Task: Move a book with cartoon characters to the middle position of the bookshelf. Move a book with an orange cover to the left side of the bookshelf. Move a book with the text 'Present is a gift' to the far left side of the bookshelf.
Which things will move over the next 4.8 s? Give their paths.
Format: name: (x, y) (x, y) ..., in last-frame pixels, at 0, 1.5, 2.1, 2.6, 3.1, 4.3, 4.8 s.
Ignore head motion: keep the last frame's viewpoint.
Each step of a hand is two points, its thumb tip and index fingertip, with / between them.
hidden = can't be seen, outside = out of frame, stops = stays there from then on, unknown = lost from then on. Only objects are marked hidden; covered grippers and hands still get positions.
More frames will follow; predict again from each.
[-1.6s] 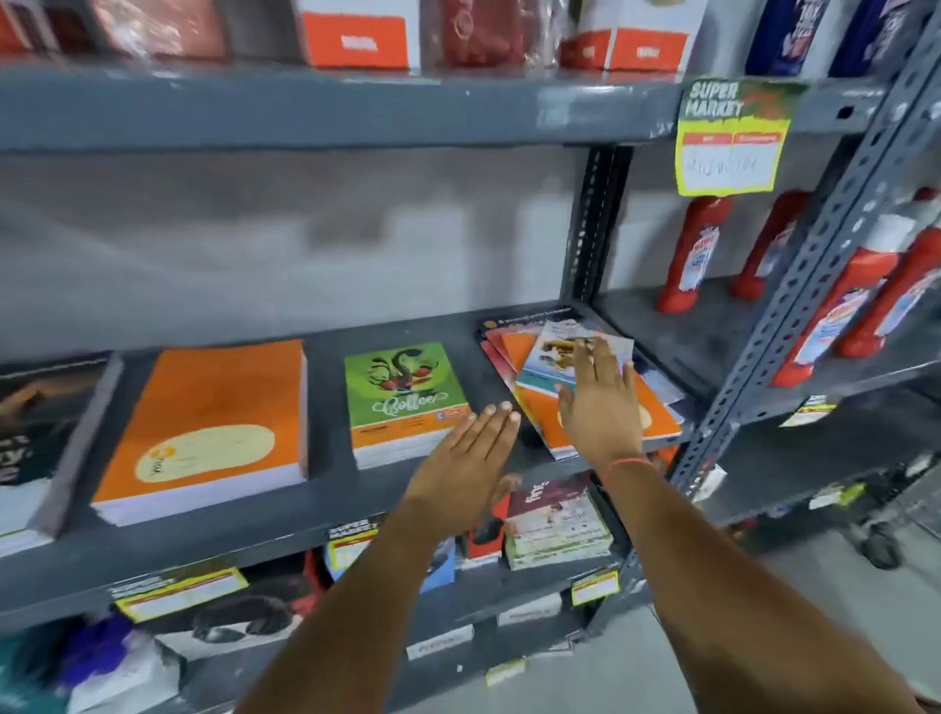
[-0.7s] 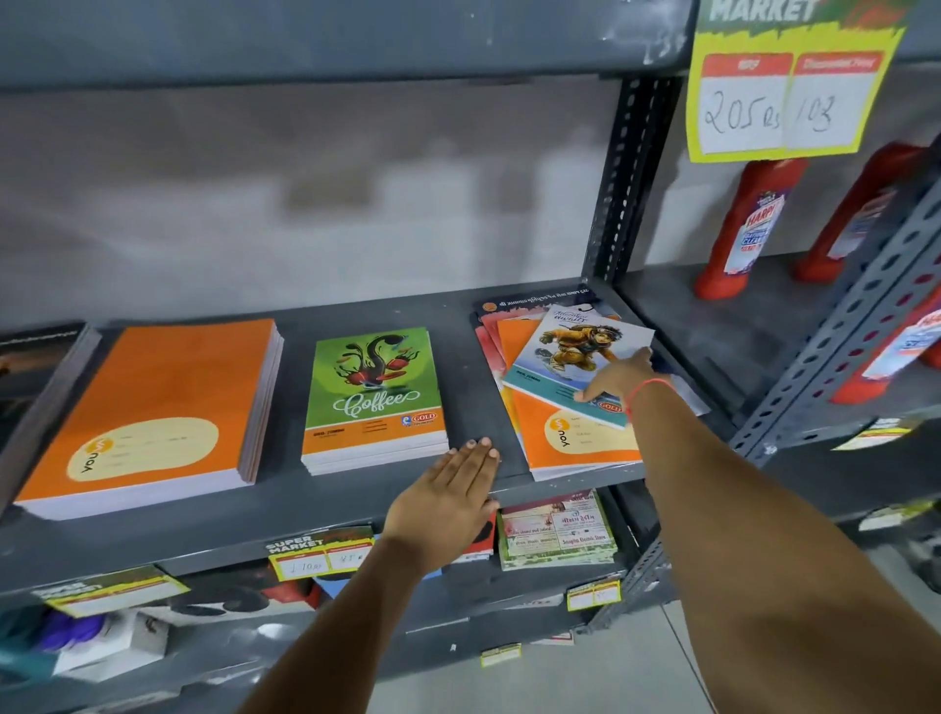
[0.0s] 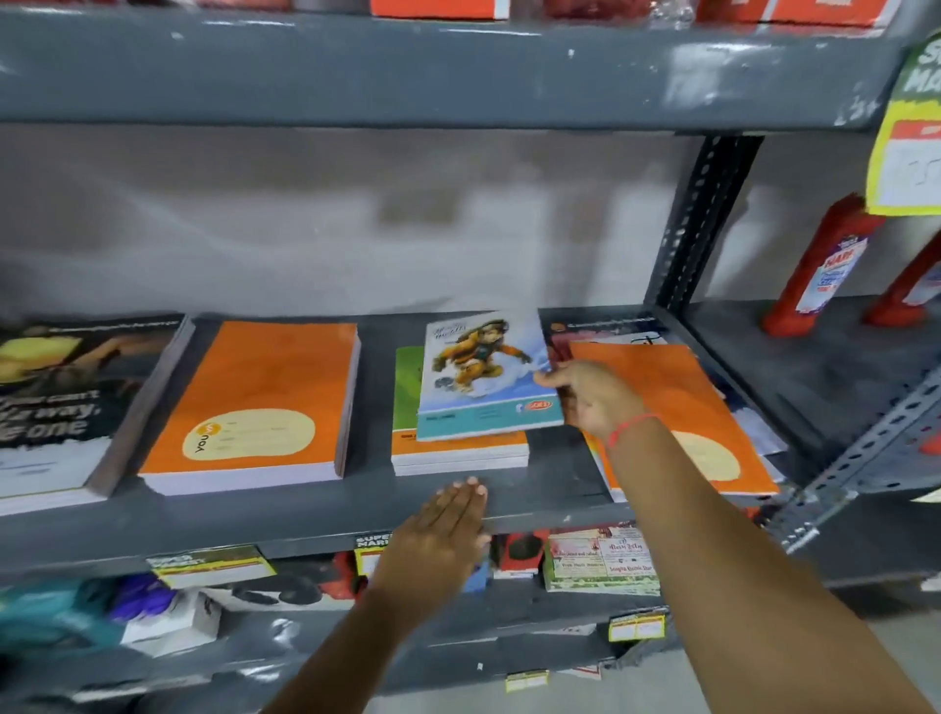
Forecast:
small book with cartoon snowboarder cover: (487, 374) (456, 399) stops
orange notebook: (669, 412) (686, 415) (300, 355) (250, 402) (257, 409) stops
'Present is a gift' book: (610, 336) (610, 336) (610, 336) (610, 336) (658, 389) (598, 330) (112, 342)
left hand: (485, 524)/(479, 508) (623, 439)/(632, 433) (219, 419)/(204, 415) (160, 462)/(143, 451) (531, 421)/(547, 426) (527, 382)/(539, 373) outside
right hand: (530, 382)/(533, 376) (729, 456)/(745, 453) (368, 393)/(380, 380) (293, 439)/(342, 387) (602, 374)/(616, 374) (685, 356)/(679, 344) (198, 379)/(195, 368)

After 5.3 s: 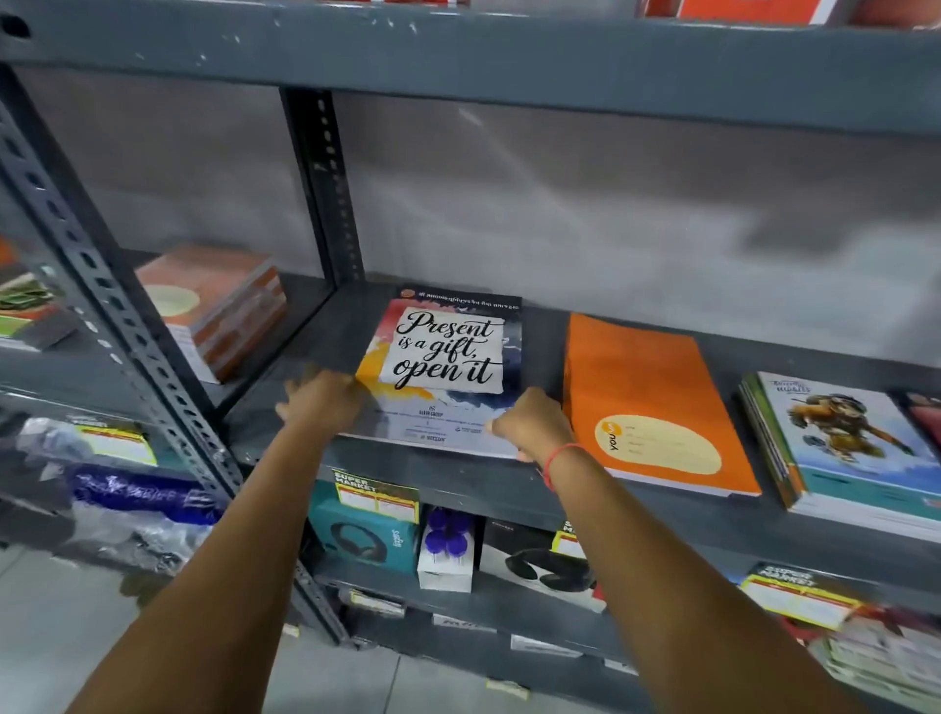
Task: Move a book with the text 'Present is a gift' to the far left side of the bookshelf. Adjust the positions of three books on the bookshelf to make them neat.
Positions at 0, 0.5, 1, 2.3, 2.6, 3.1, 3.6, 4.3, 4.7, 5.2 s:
'Present is a gift' book: (926, 412) (926, 412) outside outside (730, 326) (450, 355) (446, 365) (442, 362) stops
stack of large books with dark cover: (416, 359) (416, 359) (416, 359) (416, 359) (416, 359) (416, 359) (443, 446) (442, 441) stops
left hand: (347, 390)/(347, 388) (465, 360)/(456, 341) outside outside (655, 380)/(680, 372) (356, 400)/(367, 378) (344, 385)/(353, 380) (349, 435)/(349, 395) (346, 429)/(347, 393) (345, 416)/(346, 387)
right hand: (493, 425)/(519, 405) (609, 365)/(629, 347) outside outside (869, 404)/(911, 407) (504, 404)/(523, 406) (518, 403)/(532, 392) (492, 450)/(516, 407) (493, 448)/(518, 404) (496, 438)/(522, 401)

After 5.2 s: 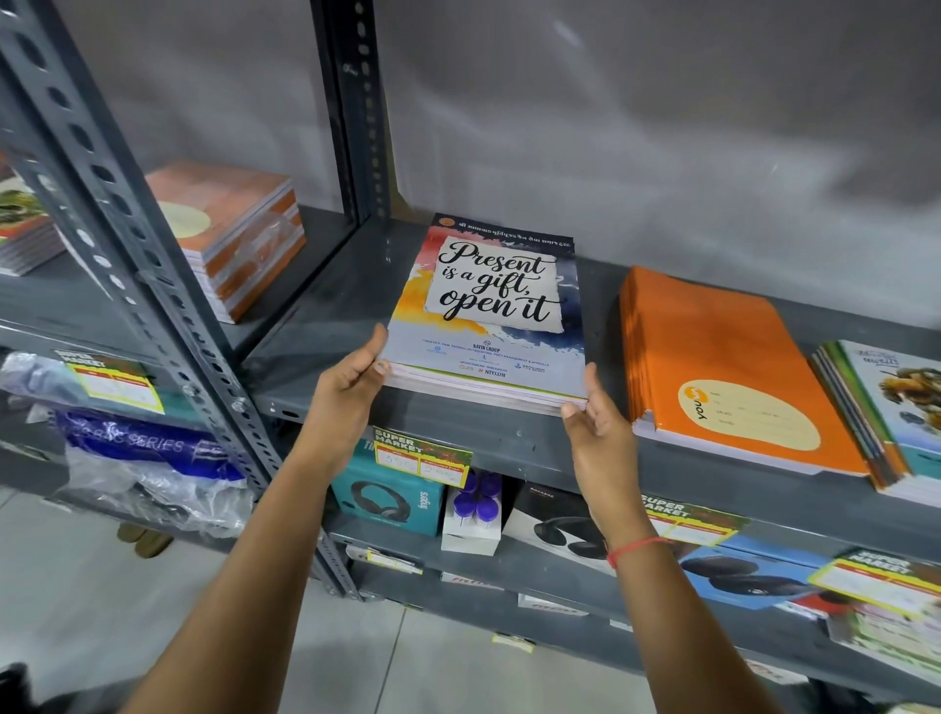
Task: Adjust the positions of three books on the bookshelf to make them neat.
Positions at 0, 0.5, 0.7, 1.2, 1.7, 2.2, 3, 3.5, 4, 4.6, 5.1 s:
stack of large books with dark cover: (482, 392) (477, 389) (475, 390) (475, 389) (474, 392) (458, 385) stops
left hand: (387, 366)/(385, 333) (389, 370)/(389, 334) (388, 369)/(387, 332) (382, 364)/(382, 331) (377, 366)/(373, 329) (685, 404)/(645, 362) (654, 423)/(632, 371) (655, 417)/(637, 379) (652, 410)/(635, 380) (648, 416)/(635, 381) (642, 416)/(630, 382)
right hand: (562, 399)/(589, 358) (568, 395)/(585, 367) (569, 396)/(584, 369) (566, 403)/(581, 375) (577, 405)/(597, 371) (800, 429)/(837, 400) (809, 465)/(827, 412) (822, 457)/(830, 414) (817, 450)/(823, 415) (811, 459)/(820, 421) (811, 459)/(818, 425)

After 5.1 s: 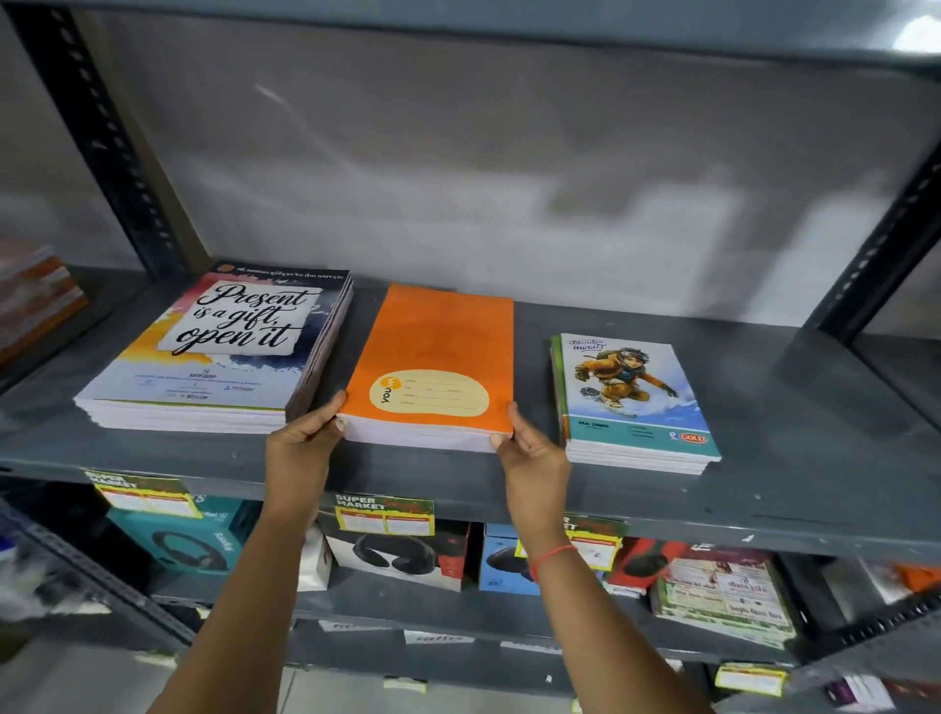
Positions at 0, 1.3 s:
small book with cartoon snowboarder cover: (632, 390) (608, 387)
orange notebook: (438, 356) (466, 360)
stack of orange notebooks: (422, 436) (442, 437)
stack of small books with green Coffee cover: (638, 458) (612, 454)
left hand: (344, 422)/(339, 394) (571, 445)/(566, 418)
right hand: (493, 439)/(508, 409) (699, 452)/(697, 418)

